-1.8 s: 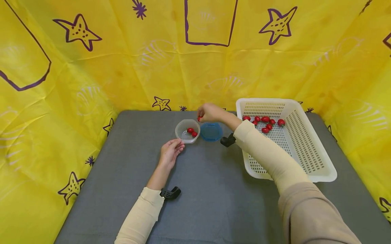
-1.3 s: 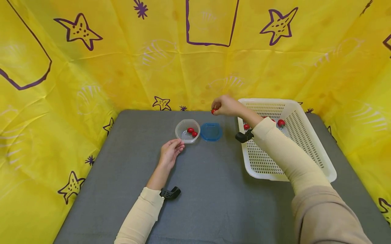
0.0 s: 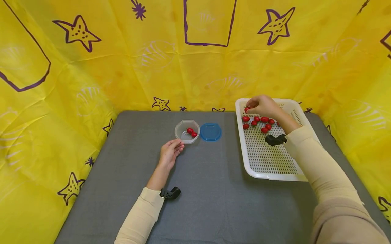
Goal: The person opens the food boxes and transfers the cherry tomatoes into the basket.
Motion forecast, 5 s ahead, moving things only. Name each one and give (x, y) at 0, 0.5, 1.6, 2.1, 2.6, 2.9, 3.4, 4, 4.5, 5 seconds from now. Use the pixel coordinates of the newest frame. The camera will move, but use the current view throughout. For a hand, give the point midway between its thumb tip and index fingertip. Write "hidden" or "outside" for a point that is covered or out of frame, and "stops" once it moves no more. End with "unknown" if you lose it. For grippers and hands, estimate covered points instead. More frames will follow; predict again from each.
red cherry tomato: (246, 110) (254, 124) (257, 129) stops
right hand: (246, 109) (254, 120) (253, 125) (252, 108) (234, 107) (223, 107) (207, 112) (190, 121) (184, 128) (184, 133)

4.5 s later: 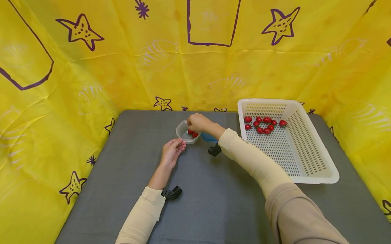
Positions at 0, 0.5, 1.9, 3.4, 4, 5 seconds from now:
red cherry tomato: (191, 132) hidden hidden (212, 113) (228, 108) (257, 109)
right hand: (186, 128) (186, 133) (184, 134) (208, 114) (228, 108) (256, 109)

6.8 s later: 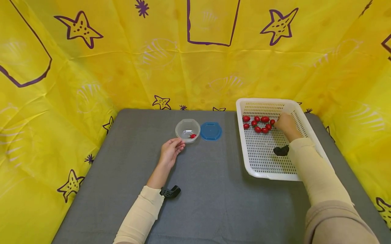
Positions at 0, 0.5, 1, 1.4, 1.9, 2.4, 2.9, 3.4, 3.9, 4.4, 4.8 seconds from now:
right hand: (278, 124) (277, 127) (278, 122) (267, 110) (245, 102) (222, 106) (206, 114) (191, 124) (185, 132) (185, 135) (185, 136)

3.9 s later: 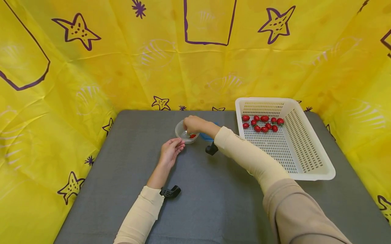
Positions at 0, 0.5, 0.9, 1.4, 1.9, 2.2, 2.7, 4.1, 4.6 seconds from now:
red cherry tomato: (192, 136) hidden hidden hidden (186, 128) (188, 125) (206, 113) (248, 123) (251, 133)
right hand: (184, 132) (184, 136) (184, 136) (184, 135) (183, 130) (184, 127) (202, 118) (247, 123) (248, 131)

